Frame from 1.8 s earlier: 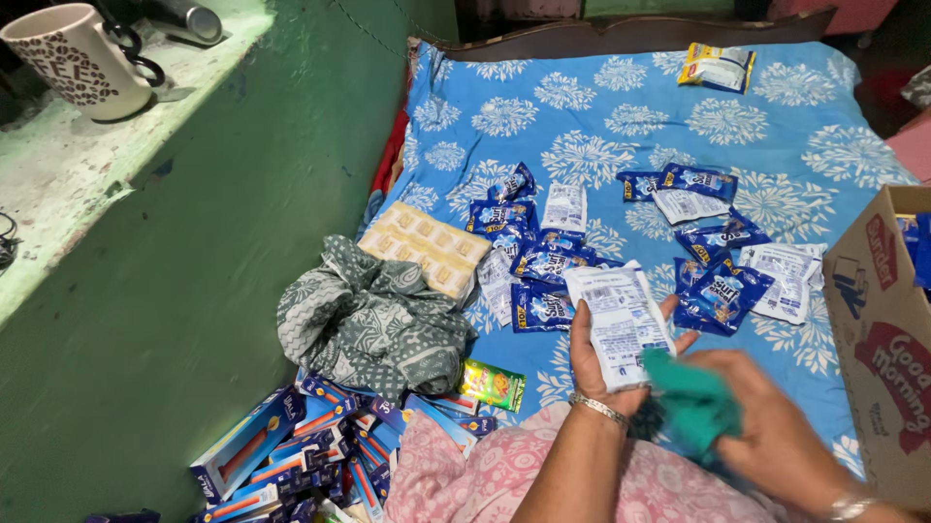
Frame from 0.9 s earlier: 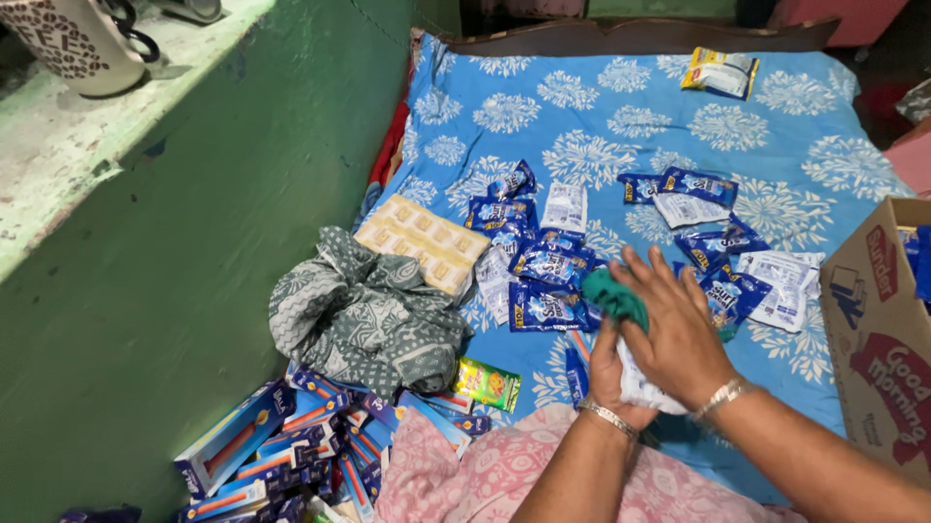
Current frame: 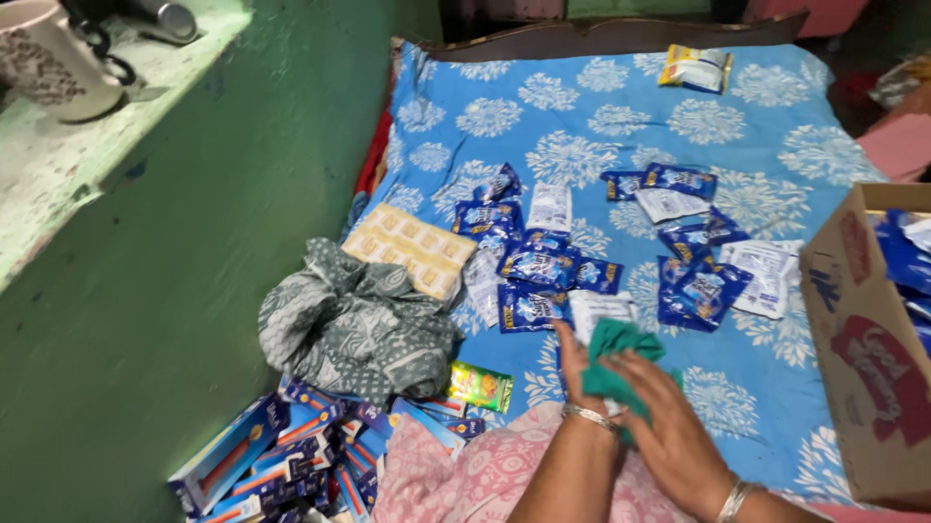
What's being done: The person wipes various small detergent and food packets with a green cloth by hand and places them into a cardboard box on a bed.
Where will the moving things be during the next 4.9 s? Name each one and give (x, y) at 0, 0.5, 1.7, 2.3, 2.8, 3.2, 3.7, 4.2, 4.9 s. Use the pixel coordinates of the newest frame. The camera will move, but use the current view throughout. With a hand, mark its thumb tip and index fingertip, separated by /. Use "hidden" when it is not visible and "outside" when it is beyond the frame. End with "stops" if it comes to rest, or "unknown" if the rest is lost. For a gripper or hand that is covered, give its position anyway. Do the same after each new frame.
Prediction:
green cloth: (620, 363) (705, 390) (903, 248) (691, 311) (731, 429) (754, 437) (719, 374) (731, 379) (701, 371)
blue and white Surf Excel sachet: (601, 327) (622, 359) hidden hidden hidden hidden hidden hidden hidden
blue and white Surf Excel sachet: (708, 291) (708, 291) (708, 291) (706, 283) (687, 403) (681, 412) (686, 364) (679, 353) (658, 343)
left hand: (554, 321)/(612, 316) (573, 329)/(609, 310) (601, 328)/(590, 321) (607, 326)/(586, 324) (619, 329)/(602, 325) (613, 333)/(599, 329) (611, 328)/(595, 325) (669, 344)/(679, 300) (650, 325)/(647, 293)
right hand: (625, 410)/(613, 367) (712, 439)/(708, 369) (848, 276)/(858, 244) (705, 326)/(703, 301) (720, 436)/(709, 413) (730, 410)/(734, 421) (715, 373)/(716, 356) (710, 351)/(707, 345) (695, 344)/(687, 338)

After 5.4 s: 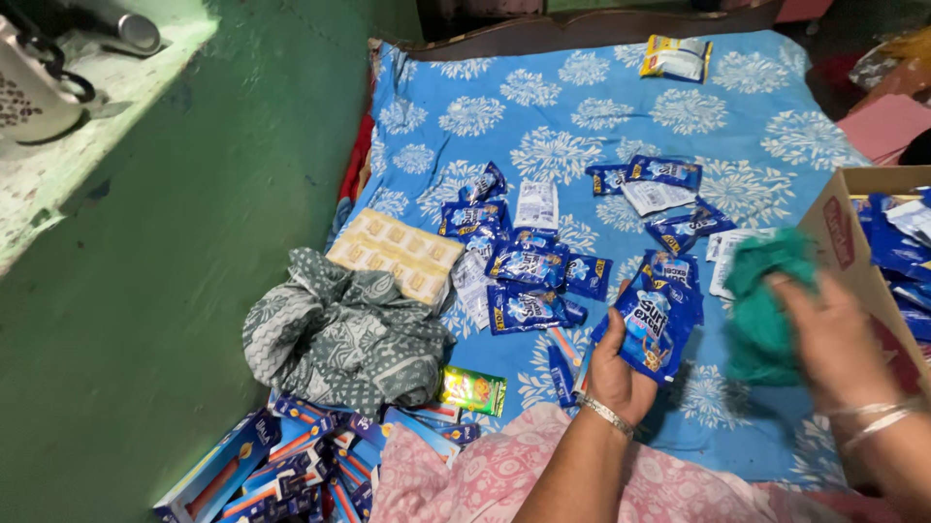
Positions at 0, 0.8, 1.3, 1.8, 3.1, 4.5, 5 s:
green cloth: (765, 305) (654, 250) (654, 352) (690, 416) (760, 340) (612, 308) (598, 317)
blue and white Surf Excel sachet: (650, 323) (650, 332) (627, 315) (627, 318) (685, 353) (626, 374) (627, 381)
left hand: (611, 311)/(634, 284) (608, 321)/(652, 310) (596, 315)/(640, 302) (578, 308)/(618, 290) (610, 308)/(685, 307) (584, 312)/(641, 297) (566, 322)/(626, 298)
right hand: (783, 283)/(776, 277) (655, 256)/(657, 258) (655, 352)/(660, 323) (683, 421)/(670, 384) (734, 312)/(714, 312) (619, 341)/(609, 283) (606, 339)/(590, 298)

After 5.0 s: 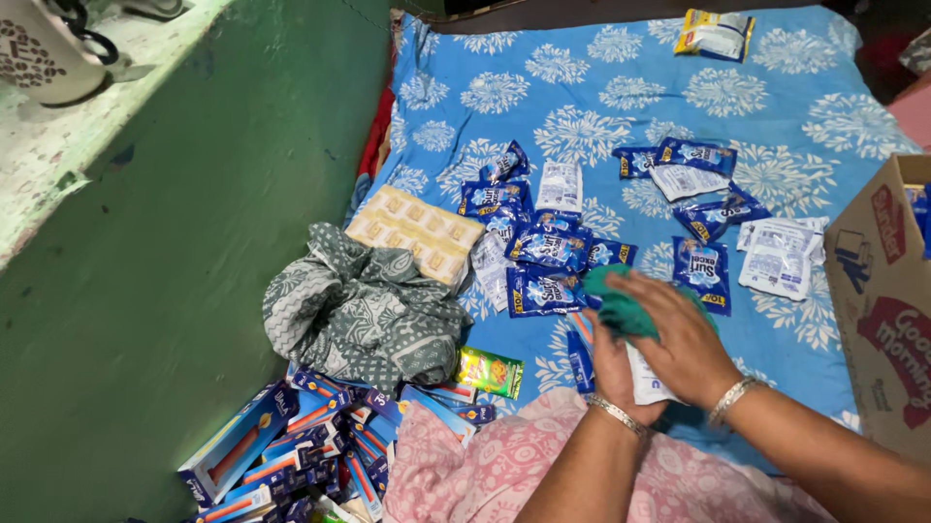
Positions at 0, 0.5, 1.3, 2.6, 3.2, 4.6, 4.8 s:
green cloth: (623, 304) (627, 378) (640, 295) outside hidden (579, 297) (594, 287)
blue and white Surf Excel sachet: (649, 370) (623, 310) (647, 377) outside hidden hidden hidden
left hand: (588, 308)/(651, 285) (543, 323)/(631, 295) (631, 313)/(668, 294) (688, 306)/(711, 297) (583, 309)/(579, 302) (689, 315)/(723, 329) (658, 299)/(696, 307)
right hand: (629, 326)/(615, 284) (646, 431)/(609, 372) (640, 336)/(632, 276) outside (913, 315)/(915, 302) (574, 294)/(568, 272) (587, 284)/(587, 284)

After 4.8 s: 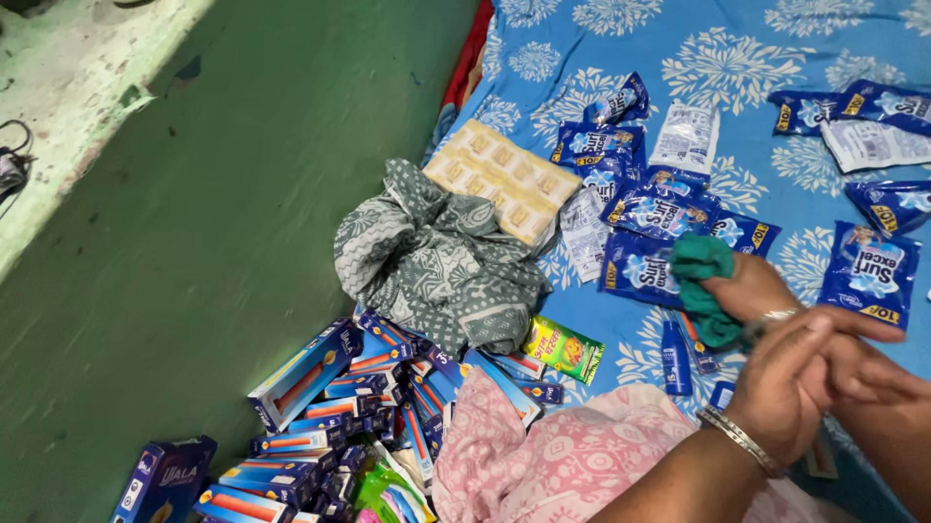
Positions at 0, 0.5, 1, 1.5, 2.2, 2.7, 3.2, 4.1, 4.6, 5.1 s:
green cloth: (704, 283) outside outside (796, 314) (862, 258) (785, 367) (812, 292) outside (924, 326) (832, 265)
blue and white Surf Excel sachet: (646, 270) (890, 351) (864, 349) (884, 304) (814, 345) (794, 311) (790, 355) (897, 431) (830, 378) (813, 380)
left hand: (814, 335)/(871, 357) (766, 332)/(836, 298) (779, 334)/(821, 298) (752, 321)/(824, 302) (732, 316)/(814, 297) (701, 312)/(750, 277) (747, 319)/(833, 297) (850, 387)/(901, 393) (782, 334)/(816, 296) (759, 333)/(831, 314)
right hand: (696, 280)/(694, 277) outside outside (762, 366)/(775, 304) (875, 273)/(864, 294) (776, 437)/(762, 358) (817, 317)/(810, 255) outside (918, 377)/outside (829, 286)/(830, 285)

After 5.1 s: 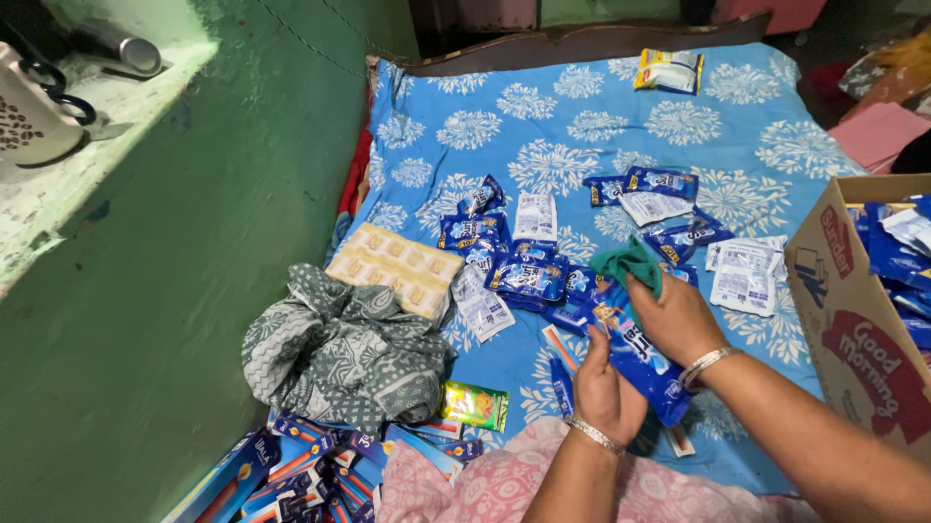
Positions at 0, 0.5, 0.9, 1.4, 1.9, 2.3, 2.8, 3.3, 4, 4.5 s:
green cloth: (630, 267) (654, 358) (662, 381) (713, 382) (676, 383) (630, 371) (627, 265) (656, 402) (626, 310) (682, 394)
blue and white Surf Excel sachet: (637, 349) (613, 318) (612, 315) (628, 332) (612, 338) (628, 313) (641, 354) (622, 340) (655, 393) (617, 343)
left hand: (593, 322)/(632, 298) (580, 322)/(636, 307) (565, 321)/(599, 299) (568, 312)/(613, 293) (572, 309)/(624, 286) (591, 316)/(644, 308) (597, 319)/(649, 309) (586, 319)/(635, 305) (617, 327)/(657, 323) (582, 330)/(622, 313)
right hand: (631, 282)/(635, 282) (655, 410)/(650, 337) (690, 427)/(640, 369) (691, 367)/(688, 353) (684, 418)/(678, 348) (638, 404)/(639, 329) (629, 281)/(622, 263) (681, 449)/(648, 367) (629, 342)/(613, 298) (685, 449)/(649, 408)

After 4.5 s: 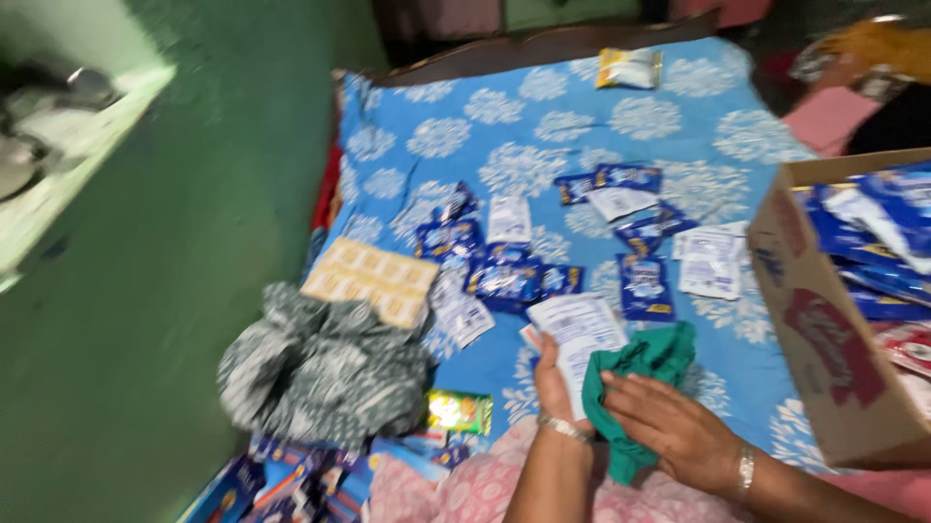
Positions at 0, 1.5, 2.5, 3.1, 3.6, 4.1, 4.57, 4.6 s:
green cloth: (637, 385) hidden (669, 308) (712, 256) (575, 308) (625, 360) (581, 307) (582, 306)
blue and white Surf Excel sachet: (644, 288) (644, 288) (643, 265) (616, 343) (593, 367) (593, 326) (613, 374) (612, 373)
left hand: (545, 332)/(581, 312) (564, 329)/(548, 322) (579, 324)/(567, 321) (552, 316)/(618, 302) (560, 317)/(603, 301) (541, 322)/(612, 311) (590, 326)/(608, 306) (593, 328)/(607, 304)

